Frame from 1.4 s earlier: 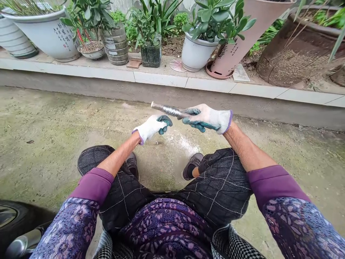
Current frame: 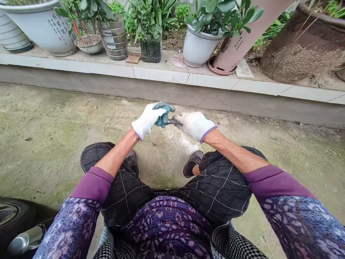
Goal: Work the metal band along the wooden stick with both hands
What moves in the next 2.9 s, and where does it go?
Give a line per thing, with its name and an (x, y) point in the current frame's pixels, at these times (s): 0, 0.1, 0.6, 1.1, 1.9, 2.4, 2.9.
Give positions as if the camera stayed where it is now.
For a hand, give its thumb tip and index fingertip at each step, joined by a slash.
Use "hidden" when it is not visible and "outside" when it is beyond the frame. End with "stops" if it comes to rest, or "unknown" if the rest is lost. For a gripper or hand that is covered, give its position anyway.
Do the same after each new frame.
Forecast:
wooden stick with thick wire coil: (174, 122) (173, 123) (178, 101) (181, 125) (179, 109) (180, 134) (175, 130)
wooden stick with thin wire band: hidden hidden (160, 151) (155, 140) (153, 142) (161, 138) hidden
left hand: (168, 111)/(174, 111) (168, 111)/(174, 111) (173, 127)/(178, 127) (168, 128)/(172, 128) (168, 126)/(174, 125) (166, 127)/(171, 127) unknown
right hand: (176, 125)/(176, 122) (175, 126)/(175, 124) (182, 113)/(180, 112) (186, 131)/(187, 130) (186, 117)/(187, 116) (188, 136)/(189, 135) (185, 136)/(182, 134)

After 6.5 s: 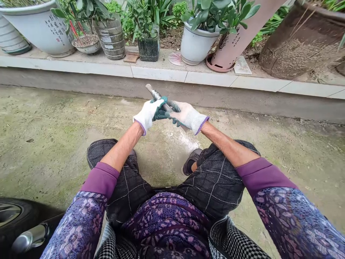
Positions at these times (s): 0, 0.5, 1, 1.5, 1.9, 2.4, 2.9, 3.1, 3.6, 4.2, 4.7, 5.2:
wooden stick with thick wire coil: (163, 104) (159, 108) (155, 101) (123, 109) (136, 110) (137, 120) (134, 124) (148, 126) hidden hidden hidden hidden
wooden stick with thin wire band: (166, 133) (168, 130) (177, 118) (190, 100) (208, 87) (228, 92) (262, 105) (273, 104) (213, 103) (157, 102) (145, 105) (150, 106)
left hand: (167, 98)/(165, 101) (164, 98)/(164, 100) (162, 89)/(164, 93) (130, 92)/(130, 97) (144, 96)/(145, 100) (142, 104)/(145, 109) (139, 112)/(140, 116) (153, 125)/(149, 126) (171, 110)/(171, 109) (166, 108)/(164, 106) (158, 98)/(158, 100) (158, 93)/(164, 107)
right hand: (165, 116)/(164, 111) (166, 125)/(163, 114) unknown

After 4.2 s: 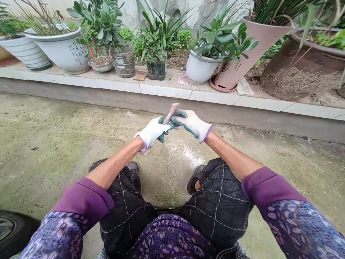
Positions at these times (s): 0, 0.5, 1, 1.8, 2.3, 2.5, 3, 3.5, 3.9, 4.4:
wooden stick with thin wire band: (166, 120) (154, 123) (160, 126) (163, 140) (155, 132) (165, 139) (161, 136) (161, 126) (164, 137) (161, 123)
left hand: (175, 127)/(173, 125) (168, 118)/(167, 119) (169, 115)/(173, 127) (168, 147)/(165, 145) (158, 135)/(157, 134) (168, 143)/(167, 142) (159, 137)/(159, 138) (166, 129)/(163, 129) (166, 142)/(164, 143) (166, 127)/(164, 128)
right hand: (171, 121)/(171, 120) (172, 131)/(168, 133) (168, 128)/(167, 130) (179, 133)/(177, 136) (174, 139)/(174, 143) (182, 130)/(179, 133) (177, 133)/(175, 136) (175, 136)/(173, 138) (182, 132)/(178, 135) (176, 136)/(173, 139)

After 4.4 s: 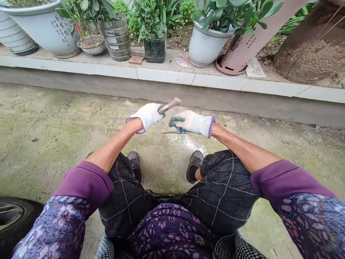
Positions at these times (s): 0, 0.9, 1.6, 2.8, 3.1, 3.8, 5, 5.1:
wooden stick with thin wire band: (159, 112) (165, 129) (159, 125) (161, 114) (162, 127) (163, 127) (158, 118) (159, 123)
left hand: (164, 116)/(162, 117) (167, 132)/(164, 133) (160, 126)/(160, 127) (165, 118)/(164, 119) (165, 129)/(165, 130) (163, 128)/(164, 129) (160, 119)/(159, 121) (158, 125)/(159, 125)
right hand: (175, 125)/(172, 128) (182, 121)/(180, 124) (182, 120)/(178, 122) (176, 126)/(173, 128) (184, 118)/(181, 122) (183, 119)/(180, 121) (174, 126)/(171, 129) (177, 122)/(174, 125)

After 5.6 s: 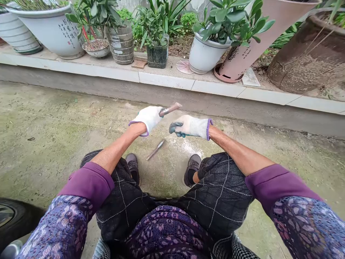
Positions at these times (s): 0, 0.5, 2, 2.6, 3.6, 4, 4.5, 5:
wooden stick with thin wire band: (160, 114) (165, 118) (165, 117) (167, 122) (159, 120) (168, 127) (161, 127) (159, 124)
left hand: (163, 116)/(160, 118) (170, 121)/(168, 123) (171, 121)/(168, 122) (171, 126)/(169, 126) (160, 121)/(158, 122) (172, 129)/(170, 130) (164, 128)/(162, 130) (160, 127)/(159, 127)
right hand: (175, 132)/(171, 135) (182, 122)/(178, 125) (179, 125)/(176, 128) (183, 121)/(180, 124) (177, 130)/(173, 133) (188, 121)/(183, 123) (181, 118)/(177, 121) (170, 131)/(168, 132)

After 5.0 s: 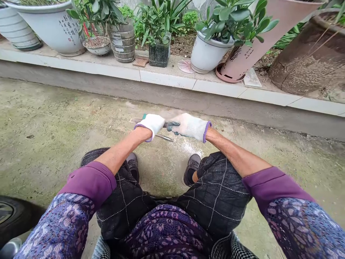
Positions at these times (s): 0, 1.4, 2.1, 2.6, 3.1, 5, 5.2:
wooden stick with thin wire band: (160, 124) (160, 119) (160, 117) (165, 119) (164, 130) (165, 119) (160, 115)
left hand: (161, 127)/(160, 127) (162, 122)/(159, 123) (162, 120)/(160, 121) (170, 129)/(170, 126) (165, 134)/(165, 134) (167, 124)/(166, 124) (163, 118)/(160, 119)
right hand: (171, 130)/(169, 131) (178, 121)/(174, 123) (178, 124)/(174, 125) (180, 122)/(177, 124) (182, 124)/(179, 126) (177, 121)/(175, 124) (175, 128)/(173, 131)

